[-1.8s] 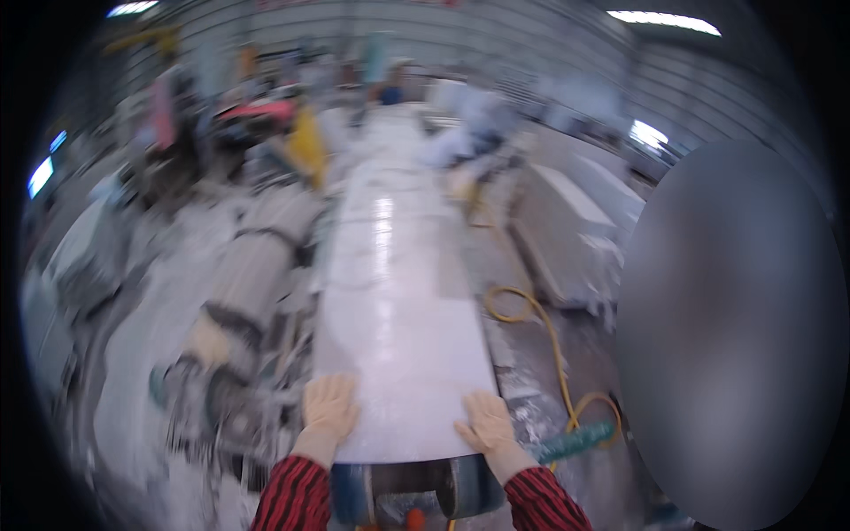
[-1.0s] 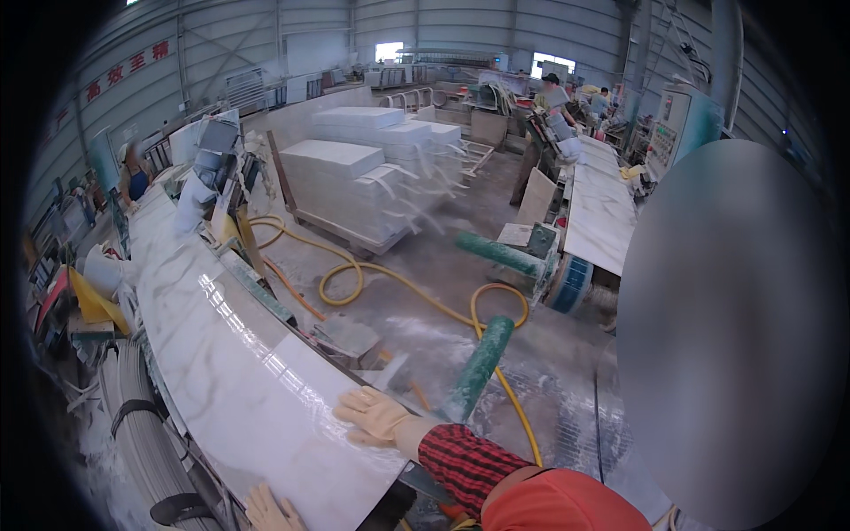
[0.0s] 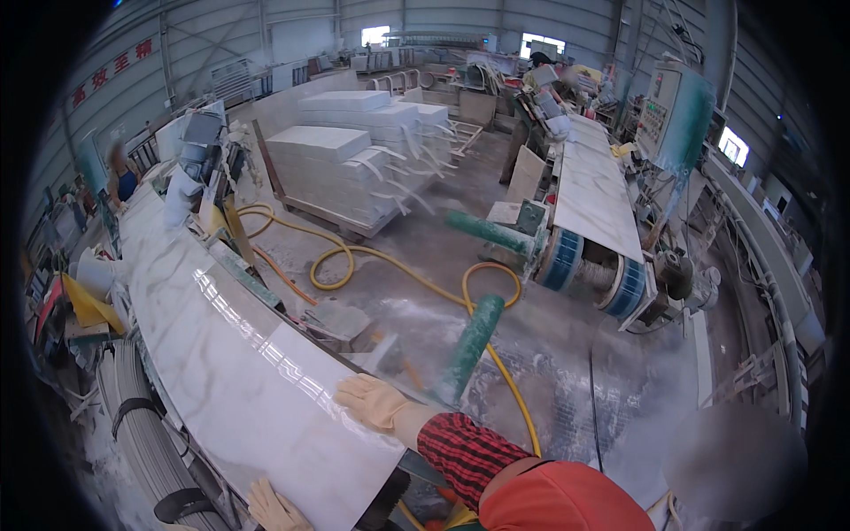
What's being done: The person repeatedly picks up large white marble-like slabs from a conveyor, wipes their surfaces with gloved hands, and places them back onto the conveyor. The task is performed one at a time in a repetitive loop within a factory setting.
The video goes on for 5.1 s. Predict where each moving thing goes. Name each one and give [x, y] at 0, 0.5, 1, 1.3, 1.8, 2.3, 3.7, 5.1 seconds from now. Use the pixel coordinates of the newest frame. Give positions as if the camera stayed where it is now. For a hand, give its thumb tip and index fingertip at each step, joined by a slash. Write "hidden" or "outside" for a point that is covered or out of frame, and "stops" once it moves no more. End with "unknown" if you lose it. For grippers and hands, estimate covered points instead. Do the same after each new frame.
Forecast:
white marble slab: [303, 422] [304, 427] [305, 427] [306, 428] [311, 430] [310, 430] [327, 452] [336, 453]
left hand: [284, 497]/[263, 480] [285, 499]/[265, 483] [285, 506]/[266, 488] [285, 507]/[267, 491] [286, 509]/[269, 493] [296, 510]/[277, 498] [317, 511]/[297, 499] [309, 512]/[287, 498]
right hand: [352, 412]/[338, 397] [355, 415]/[342, 398] [359, 417]/[346, 399] [362, 419]/[349, 402] [366, 421]/[353, 405] [365, 413]/[359, 408] [342, 389]/[327, 368] [451, 458]/[446, 432]

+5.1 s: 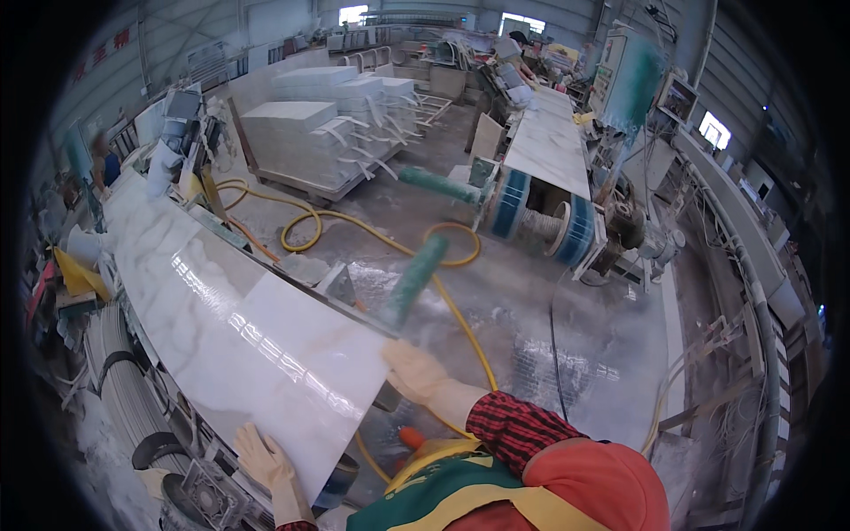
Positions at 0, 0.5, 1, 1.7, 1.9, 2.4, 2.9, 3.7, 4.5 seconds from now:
white marble slab: [287, 372] [285, 371] [293, 372] [297, 378] [297, 379] [297, 402] [313, 396] [306, 388] [325, 367]
left hand: [266, 440]/[246, 425] [271, 439]/[251, 425] [275, 445]/[254, 431] [280, 451]/[260, 436] [287, 454]/[266, 440] [328, 478]/[305, 464] [316, 466]/[293, 451] [217, 388]/[201, 371] [218, 381]/[204, 391]
right hand: [391, 376]/[385, 350] [394, 375]/[390, 352] [397, 378]/[392, 353] [410, 383]/[400, 359] [411, 383]/[401, 360] [422, 405]/[415, 392] [396, 404]/[399, 407] [400, 427]/[400, 424] [418, 415]/[404, 415]

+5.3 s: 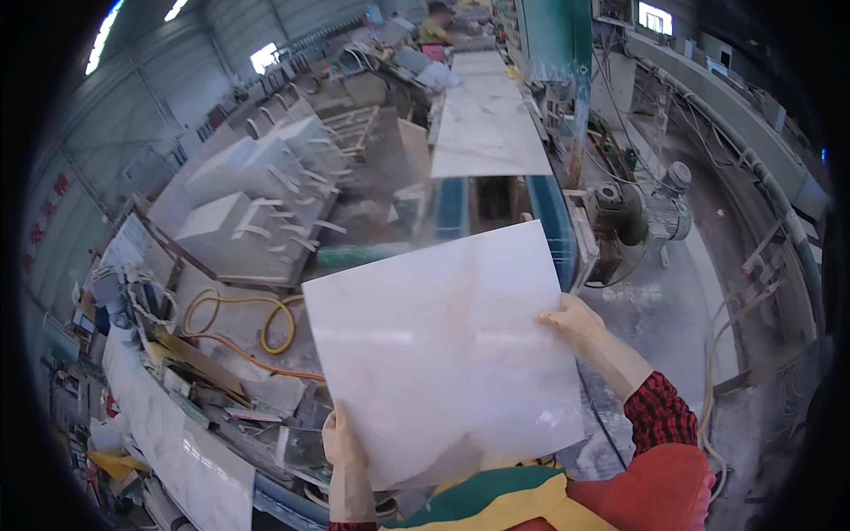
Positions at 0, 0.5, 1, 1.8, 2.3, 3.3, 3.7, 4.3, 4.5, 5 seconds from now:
white marble slab: [445, 348] [488, 291] [464, 228] [477, 194] [479, 183] [490, 186] [485, 176] [468, 148] [464, 152] [472, 173]
left hand: [337, 400]/[354, 411] [400, 318]/[402, 329] [412, 268]/[416, 281] [415, 270]/[416, 285] [416, 261]/[419, 276] [418, 253]/[412, 270] [423, 249]/[414, 253] [459, 232]/[456, 214] [461, 229]/[458, 211] [417, 261]/[412, 249]
right hand: [538, 321]/[536, 311] [568, 299]/[569, 287] [584, 303]/[585, 301] [573, 282]/[574, 291] [571, 274]/[571, 281] [569, 281]/[571, 284] [573, 281]/[579, 290] [522, 250]/[526, 225] [528, 251]/[531, 227] [439, 265]/[431, 250]

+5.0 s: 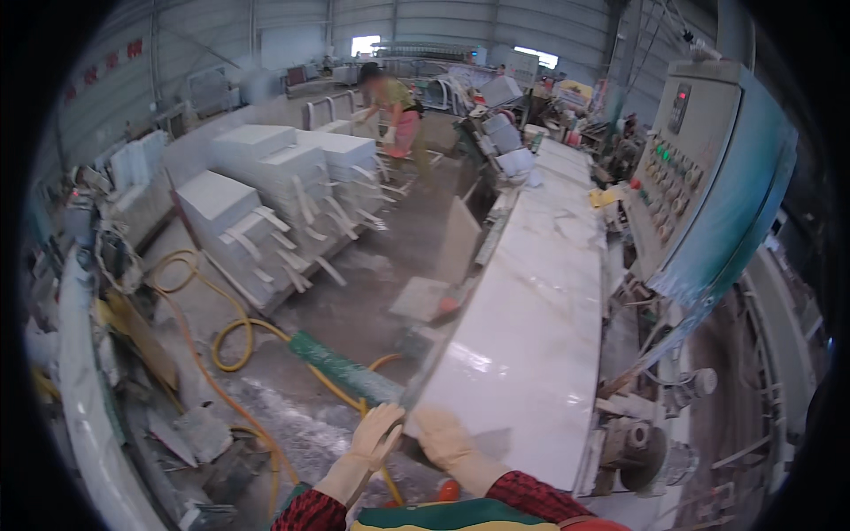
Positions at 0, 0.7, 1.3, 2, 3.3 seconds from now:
white marble slab: [511, 392] [491, 401] stops
white marble slab with gray veins: [86, 385] [86, 385] [86, 385] [86, 385] [149, 530]
left hand: [395, 429]/[395, 412] [193, 519]/[184, 509] outside outside unknown
right hand: [417, 439]/[416, 417] [524, 458]/[520, 439] [521, 501]/[527, 486] outside outside

